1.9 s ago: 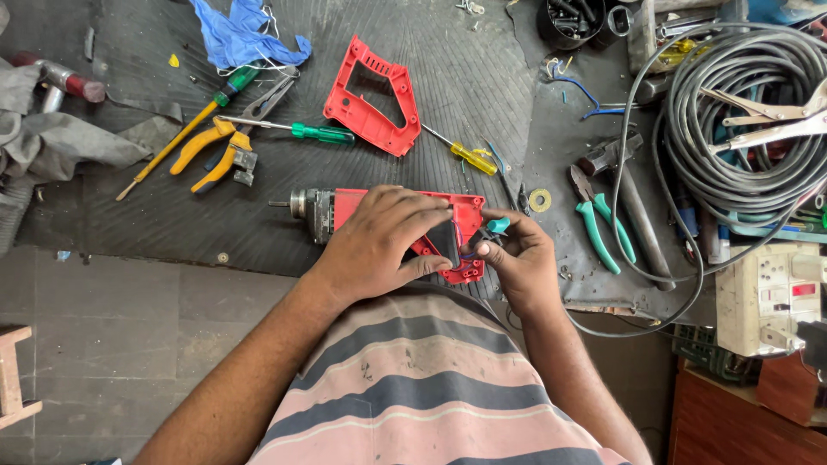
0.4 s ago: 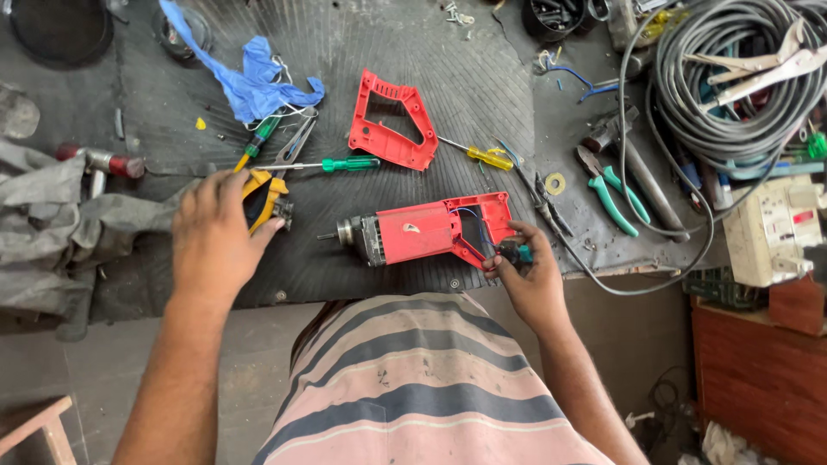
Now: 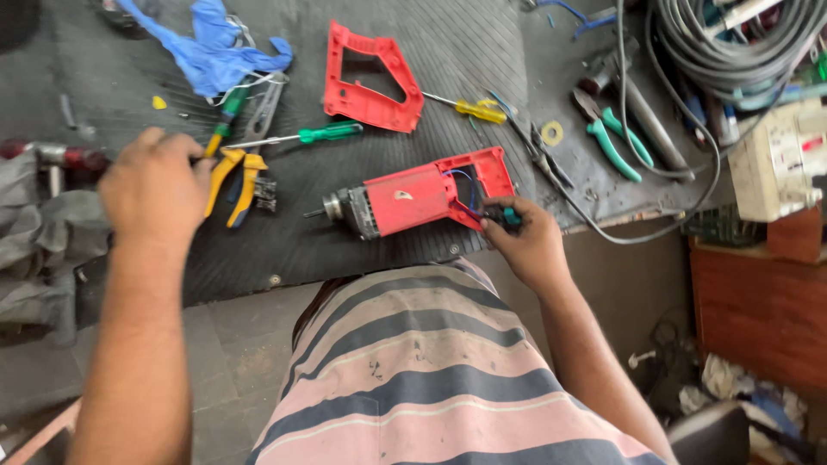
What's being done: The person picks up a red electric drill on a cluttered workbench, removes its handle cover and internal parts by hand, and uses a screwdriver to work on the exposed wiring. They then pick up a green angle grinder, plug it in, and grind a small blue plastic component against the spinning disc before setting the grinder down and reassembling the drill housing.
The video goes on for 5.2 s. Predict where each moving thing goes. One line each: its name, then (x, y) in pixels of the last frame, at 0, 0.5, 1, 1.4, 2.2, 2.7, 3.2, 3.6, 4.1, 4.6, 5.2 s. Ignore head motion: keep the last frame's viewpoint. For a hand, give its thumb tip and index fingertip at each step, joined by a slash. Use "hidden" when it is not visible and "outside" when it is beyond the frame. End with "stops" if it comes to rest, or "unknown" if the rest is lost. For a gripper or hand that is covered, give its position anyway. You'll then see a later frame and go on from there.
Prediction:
small teal and black trigger switch: (504, 216) (511, 219) (529, 190) (521, 188) (520, 192) (526, 188) (522, 189) (522, 189) (521, 191) stops
long screwdriver with yellow shaft and green handle: (213, 145) (295, 218) (496, 246) (494, 235) (463, 274) (472, 243) (456, 249) (453, 245) (457, 245) (463, 242) (468, 223)
white string: (246, 85) (215, 144) (408, 210) (411, 212) (401, 215) (394, 209) (395, 201) (406, 195) (401, 205) stops
left hand: (204, 161)/(189, 160) (222, 222)/(273, 216) (479, 277)/(481, 226) (463, 285)/(477, 238) (467, 254)/(475, 258) (467, 251)/(458, 271) (475, 244)/(450, 245) (475, 238)/(450, 235) (482, 239)/(454, 235) (486, 242)/(458, 239) (476, 229)/(456, 237)
right hand: (486, 224)/(488, 207) (487, 221)/(489, 206) (507, 195)/(513, 178) (507, 191)/(510, 173) (508, 195)/(511, 176) (511, 190)/(514, 174) (510, 188)/(514, 176) (510, 187)/(514, 176) (510, 191)/(513, 180) stops

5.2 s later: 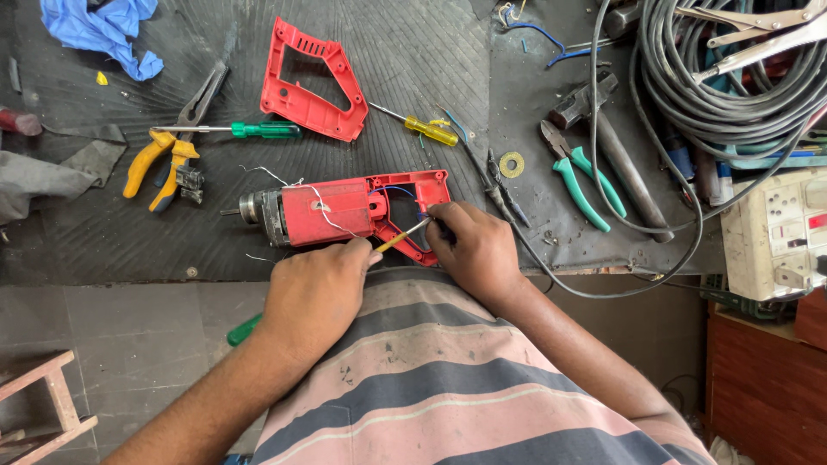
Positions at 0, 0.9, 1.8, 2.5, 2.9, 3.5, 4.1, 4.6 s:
small teal and black trigger switch: (443, 230) (489, 211) (471, 185) (458, 197) (453, 203) (467, 190) (477, 439) outside
long screwdriver with yellow shaft and green handle: (377, 251) (408, 218) (273, 91) (168, 153) (158, 145) stops
left hand: (379, 258)/(357, 264) (427, 220)/(415, 215) (313, 80)/(306, 61) (214, 185)/(210, 150) (166, 235)/(153, 210) (253, 276)/(259, 267) (458, 435)/(486, 406) outside
right hand: (432, 226)/(436, 215) (456, 206)/(453, 209) (448, 220)/(447, 206) (442, 236)/(443, 224) (432, 227)/(437, 213) (438, 197)/(463, 160) (465, 461)/outside outside

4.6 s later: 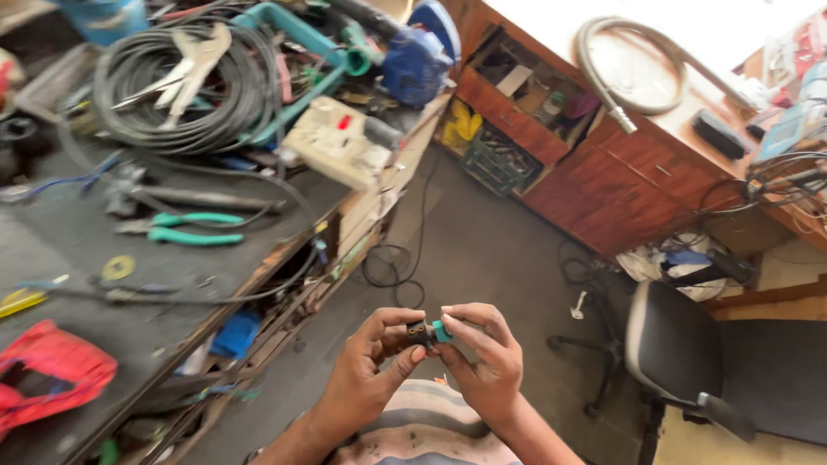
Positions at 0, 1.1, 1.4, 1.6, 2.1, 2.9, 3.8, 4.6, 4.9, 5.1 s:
small teal and black trigger switch: (432, 332) (367, 114) (318, 141) (316, 157) (383, 125) outside hidden hidden (165, 276) (179, 303)
green angle grinder: outside outside outside outside outside (437, 49) (397, 245) (254, 278) (236, 273) (221, 278)
white plug on green cord: hidden hidden hidden hidden hidden (480, 113) (476, 273) (323, 302) (281, 329) (265, 327)
left hand: (420, 354)/(419, 319) (366, 125)/(360, 95) (331, 132)/(321, 128) (328, 145)/(312, 145) (381, 114)/(367, 117) outside (410, 235)/(339, 233) (217, 232)/(159, 264) (208, 247)/(163, 269) (204, 282)/(176, 297)
right hand: (431, 344)/(443, 319) (378, 129)/(372, 93) outside outside outside (490, 56)/(448, 8) (416, 191)/(395, 186) (319, 245)/(300, 278) (286, 291)/(292, 299) (272, 305)/(274, 306)

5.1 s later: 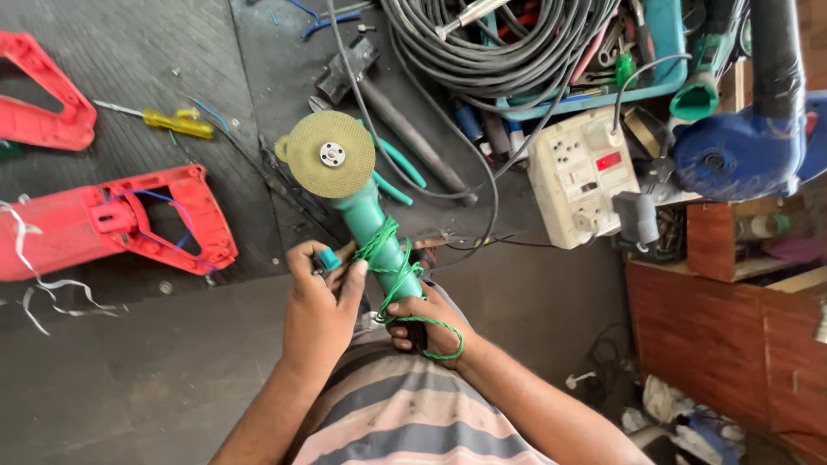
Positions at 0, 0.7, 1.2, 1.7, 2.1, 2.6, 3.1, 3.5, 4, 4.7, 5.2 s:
small teal and black trigger switch: (327, 261) (366, 278) (371, 278) (379, 266) (393, 259) (403, 254) (402, 253) (400, 257) stops
white plug on green cord: (375, 318) (413, 334) (438, 344) (608, 384) (716, 266) (650, 244) (620, 269) (598, 245) (596, 241) (542, 273) (563, 270)
left hand: (362, 261)/(326, 246) (388, 292)/(369, 241) (354, 270)/(382, 247) (361, 267)/(392, 242) (402, 285)/(409, 235) (419, 262)/(412, 227) (423, 262)/(411, 231) (418, 264)/(411, 233) (421, 265)/(410, 237) (421, 267)/(412, 235) (426, 268)/(418, 234)
right hand: (396, 307)/(392, 297) (346, 317)/(347, 279) (431, 355)/(426, 319) (610, 385)/(610, 382) (706, 269)/(741, 260) (637, 247)/(645, 223) (626, 255)/(612, 249) (583, 242)/(612, 227) (587, 235)/(603, 239) (539, 281)/(548, 270) (590, 238)/(576, 227)

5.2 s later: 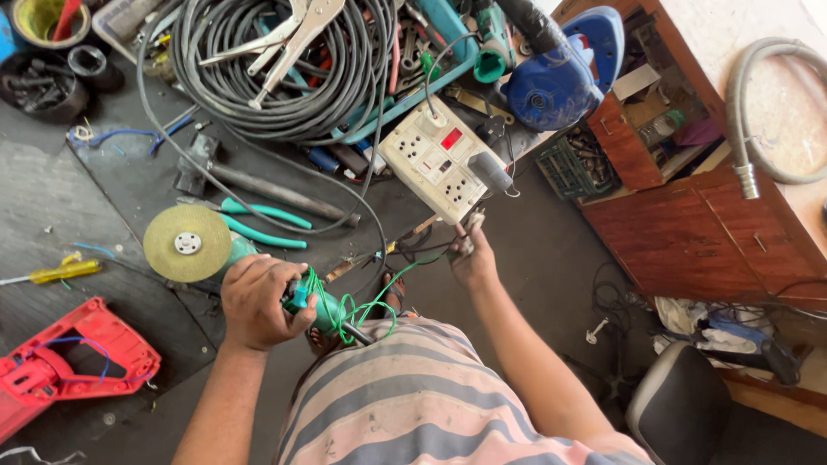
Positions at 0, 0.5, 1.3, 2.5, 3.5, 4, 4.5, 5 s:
small teal and black trigger switch: (297, 294) (302, 291) (301, 288) (298, 292) (282, 277) (310, 275) (328, 273) (316, 293)
green angle grinder: (246, 265) (254, 257) (247, 254) (243, 261) (229, 261) (244, 264) (245, 263) (237, 269)
white plug on green cord: (467, 240) (483, 234) (496, 239) (485, 277) (346, 296) (437, 293) (481, 239) (466, 196)
wooden workbench drawer: (446, 217) (485, 203) (476, 215) stops
left hand: (321, 292)/(303, 266) (326, 282)/(309, 260) (326, 280)/(307, 263) (321, 285)/(301, 267) (306, 269)/(288, 253) (318, 273)/(303, 251) (331, 280)/(317, 260) (328, 298)/(309, 273)
right hand: (472, 204)/(461, 200) (496, 186)/(480, 186) (484, 197)/(479, 205) (477, 265)/(478, 245) (321, 326)/(304, 243) (415, 304)/(425, 280) (477, 252)/(491, 216) (460, 197)/(456, 183)

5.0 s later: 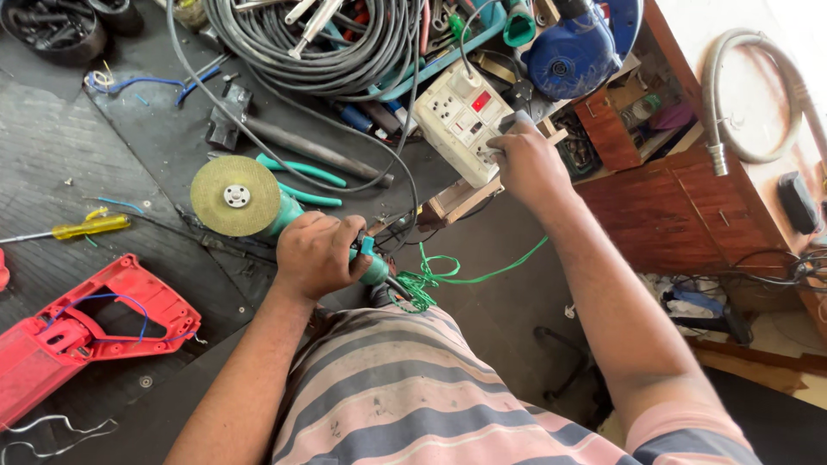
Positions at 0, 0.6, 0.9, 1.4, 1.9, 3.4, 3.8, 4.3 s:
small teal and black trigger switch: (364, 244) (364, 245) (336, 300) (252, 346) (217, 346) (216, 231) stops
left hand: (376, 249)/(358, 225) (371, 251)/(358, 223) (351, 295)/(329, 272) (267, 351)/(253, 336) (220, 359)/(210, 337) (221, 252)/(211, 245) stops
right hand: (494, 155)/(489, 142) (476, 154)/(479, 145) (330, 248)/(337, 202) (291, 248)/(295, 193) (288, 252)/(291, 193) stops

